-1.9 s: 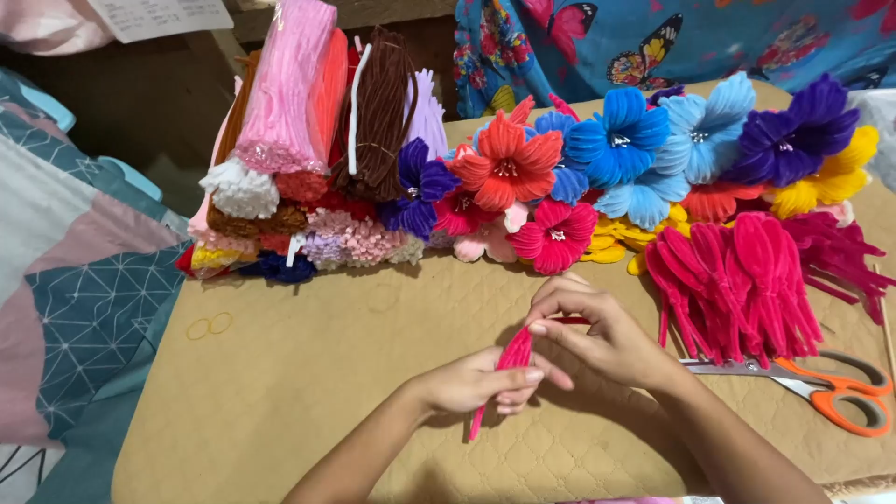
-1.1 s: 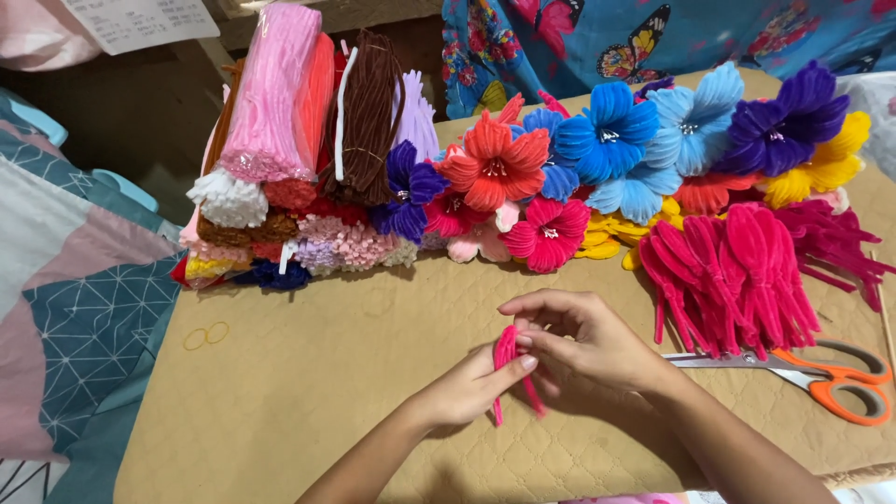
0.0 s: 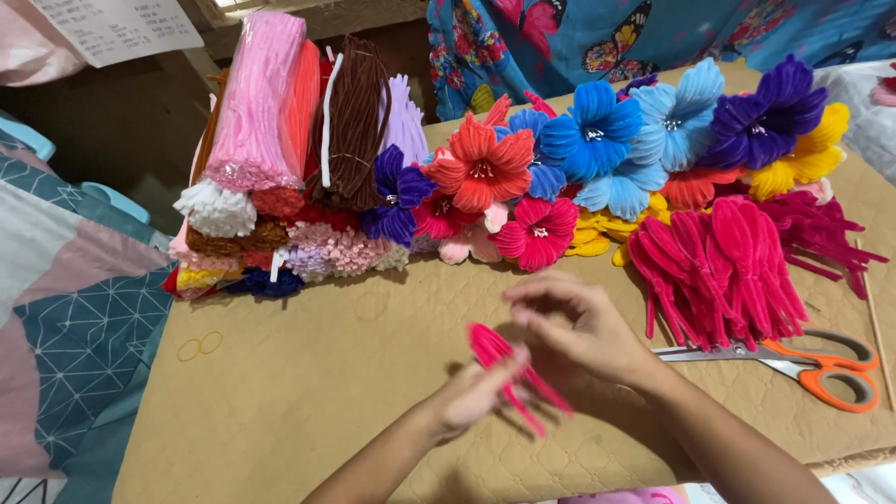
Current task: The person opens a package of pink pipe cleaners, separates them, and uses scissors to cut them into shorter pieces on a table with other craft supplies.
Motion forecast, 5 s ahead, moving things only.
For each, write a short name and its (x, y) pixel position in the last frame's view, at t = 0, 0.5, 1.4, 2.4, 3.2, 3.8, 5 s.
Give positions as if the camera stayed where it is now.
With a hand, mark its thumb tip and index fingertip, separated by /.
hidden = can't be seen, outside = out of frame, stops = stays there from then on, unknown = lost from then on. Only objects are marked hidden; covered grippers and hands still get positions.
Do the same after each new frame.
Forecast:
hot pink pipe cleaner petal: (496, 353) (465, 340) (475, 335) (507, 359) (450, 336) (433, 336) (443, 339)
left hand: (526, 349)/(552, 389) (487, 323)/(512, 281) (502, 328)/(516, 305) (542, 379)/(573, 384) (467, 309)/(486, 262) (443, 310)/(444, 255) (460, 315)/(459, 258)
right hand: (519, 316)/(506, 301) (502, 337)/(504, 354) (520, 320)/(518, 300) (495, 343)/(511, 364) (488, 334)/(479, 327) (471, 357)/(478, 327) (494, 337)/(479, 324)

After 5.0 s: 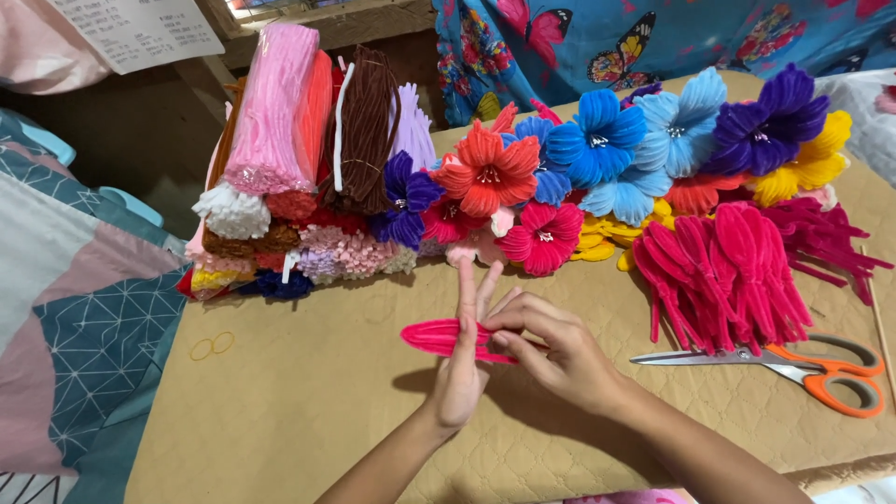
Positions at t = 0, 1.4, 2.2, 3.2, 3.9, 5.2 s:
hot pink pipe cleaner petal: (448, 339) (449, 349) (479, 403) (506, 420) (505, 352) (513, 364)
left hand: (465, 315)/(465, 260) (469, 324)/(478, 264) (510, 381)/(512, 391) (521, 411)/(509, 424) (497, 352)/(492, 350) (512, 372)/(500, 372)
right hand: (498, 337)/(484, 324) (495, 343)/(489, 334) (521, 364)/(509, 367) (593, 376)/(571, 359) (537, 384)/(532, 369) (531, 352)/(528, 352)

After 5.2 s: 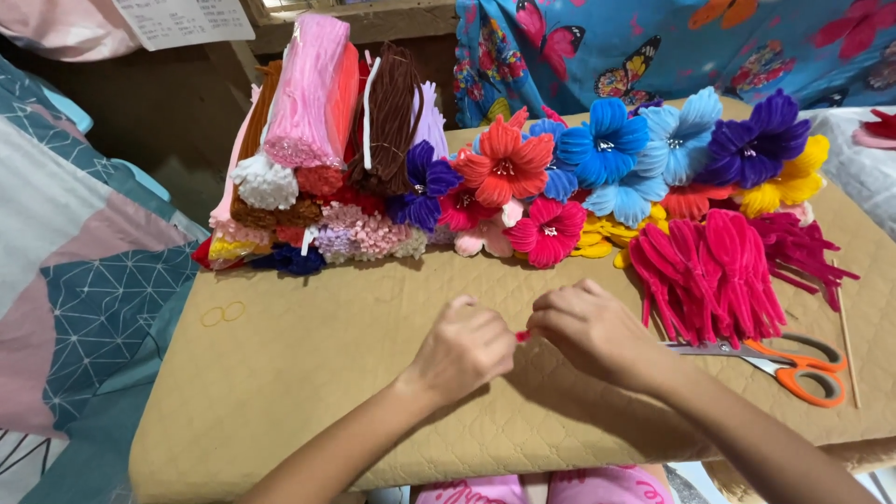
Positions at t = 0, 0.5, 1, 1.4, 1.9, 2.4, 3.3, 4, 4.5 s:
hot pink pipe cleaner petal: (519, 336) (513, 317) (519, 339) (504, 336) (482, 346) (502, 243) (501, 293) hidden hidden
pile of hot pink petals: (707, 277) (707, 277) (707, 277) (707, 277) (707, 277) (707, 277) (707, 277) (705, 265) (737, 263)
left hand: (517, 344)/(505, 345) (501, 330)/(499, 338) (504, 339)/(510, 344) (499, 345)/(488, 346) (487, 342)/(484, 347) (503, 254)/(486, 212) (502, 259)/(497, 264) (523, 292)/(515, 270) (530, 302)/(528, 285)
right hand: (537, 324)/(534, 325) (528, 330)/(525, 324) (519, 331)/(522, 336) (511, 338)/(509, 336) (504, 334)/(504, 330) (513, 274)/(515, 269) (497, 318)/(500, 324) (672, 276)/(754, 212) (670, 279)/(700, 215)

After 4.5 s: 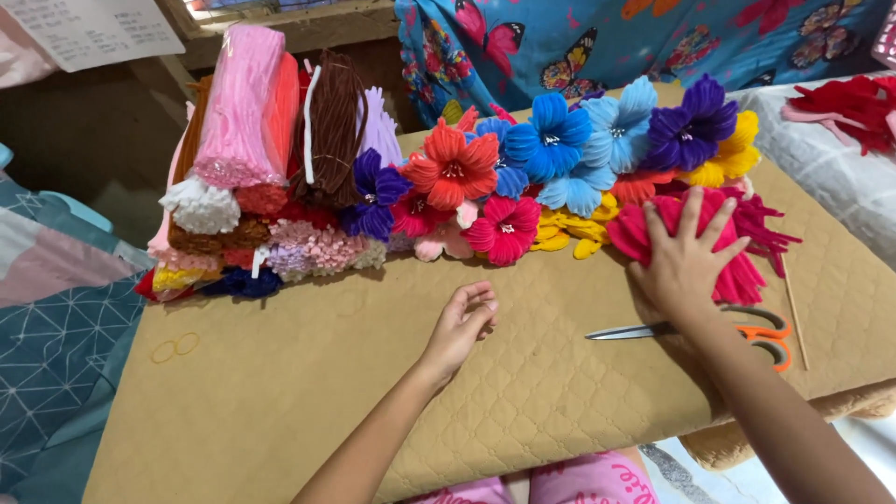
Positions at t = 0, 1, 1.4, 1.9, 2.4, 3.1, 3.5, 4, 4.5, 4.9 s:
pile of hot pink petals: (686, 246) (671, 269) stops
bundle of pink pipe cleaners: (239, 106) (201, 173) (413, 336) (399, 343) (410, 304) (408, 318) (416, 313) (403, 300) (378, 331) (365, 336)
clear plastic wrapper: (239, 106) (201, 173) (413, 336) (399, 343) (410, 304) (408, 318) (413, 314) (384, 313) (347, 383) (353, 357)
left hand: (493, 305)/(491, 287) (191, 233)/(153, 234) outside/(350, 456) outside (312, 487)/(261, 449) (314, 376)/(342, 379) (261, 453)/(290, 444) (372, 406)/(318, 387) (297, 383)/(310, 391) (289, 389)/(273, 349)
right hand: (627, 268)/(648, 203) (464, 341)/(457, 273) (408, 322)/(396, 310) (411, 276)/(377, 280) (414, 260)/(375, 279) (410, 307)/(364, 310) (367, 381)/(364, 318) (365, 411)/(398, 327) (376, 431)/(383, 350) (374, 445)/(383, 352)

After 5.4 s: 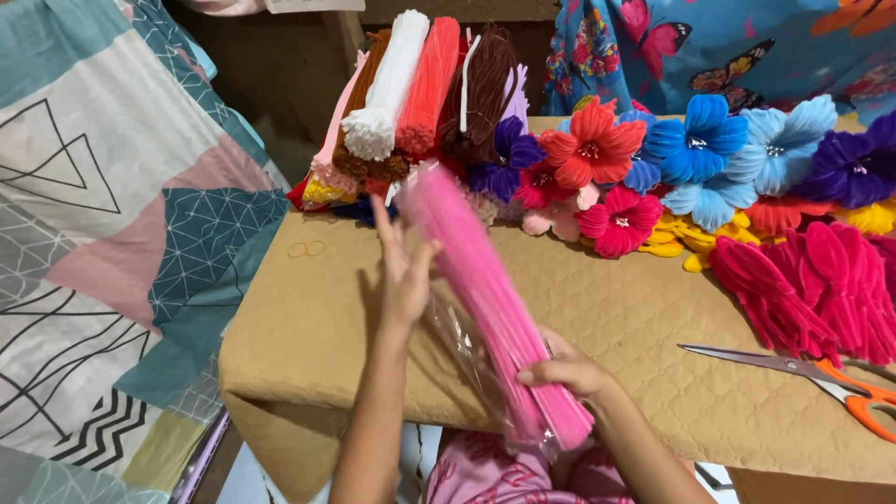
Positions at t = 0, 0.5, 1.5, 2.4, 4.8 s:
bundle of pink pipe cleaners: (493, 301) (501, 288) (524, 315) (497, 300) (483, 318)
clear plastic wrapper: (473, 319) (480, 299) (476, 308) (494, 312) hidden
left hand: (448, 240)/(376, 191) (446, 185)/(439, 147) (432, 170)/(451, 156) (560, 266)/(490, 204) (476, 260)/(470, 209)
right hand: (507, 383)/(494, 331) (478, 255)/(498, 198) (493, 271)/(490, 239) (525, 257)/(508, 202) (511, 442)/(513, 324)

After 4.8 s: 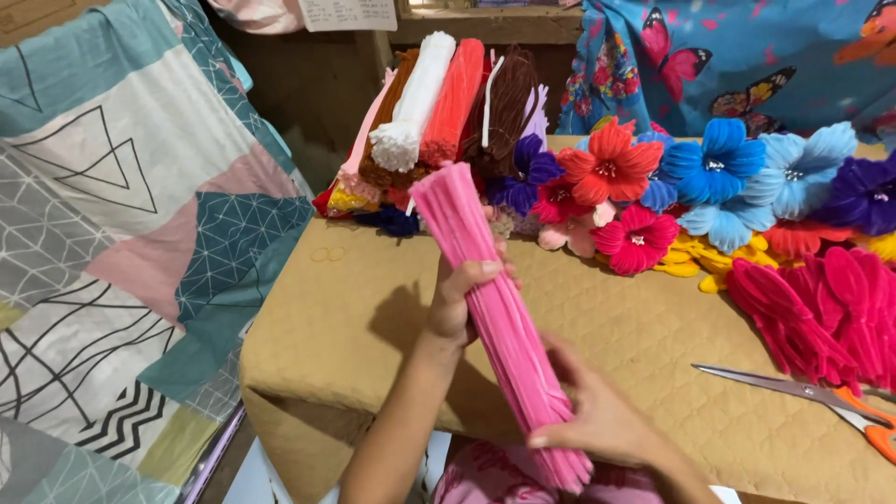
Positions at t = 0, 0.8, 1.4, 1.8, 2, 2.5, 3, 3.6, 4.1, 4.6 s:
bundle of pink pipe cleaners: (500, 322) (607, 217) (564, 178) (517, 236) (512, 244) (506, 248) (448, 255) (640, 87) (706, 56) (702, 66)
left hand: (496, 266)/(491, 218) (373, 274)/(323, 240) (523, 341)/(516, 339) (533, 278)/(515, 279) (560, 308)/(544, 286) (578, 299)/(557, 280) (571, 303)/(540, 260) (567, 360)/(564, 318) (395, 327)/(342, 307) (340, 317)/(280, 299)
right hand: (524, 441)/(528, 331) (674, 287)/(704, 211) (576, 306)/(598, 271) (562, 292)/(549, 299) (565, 320)/(545, 310) (547, 342)/(558, 325) (562, 266)/(567, 223) (611, 150)/(600, 137) (660, 116)/(661, 98) (672, 137)/(687, 119)

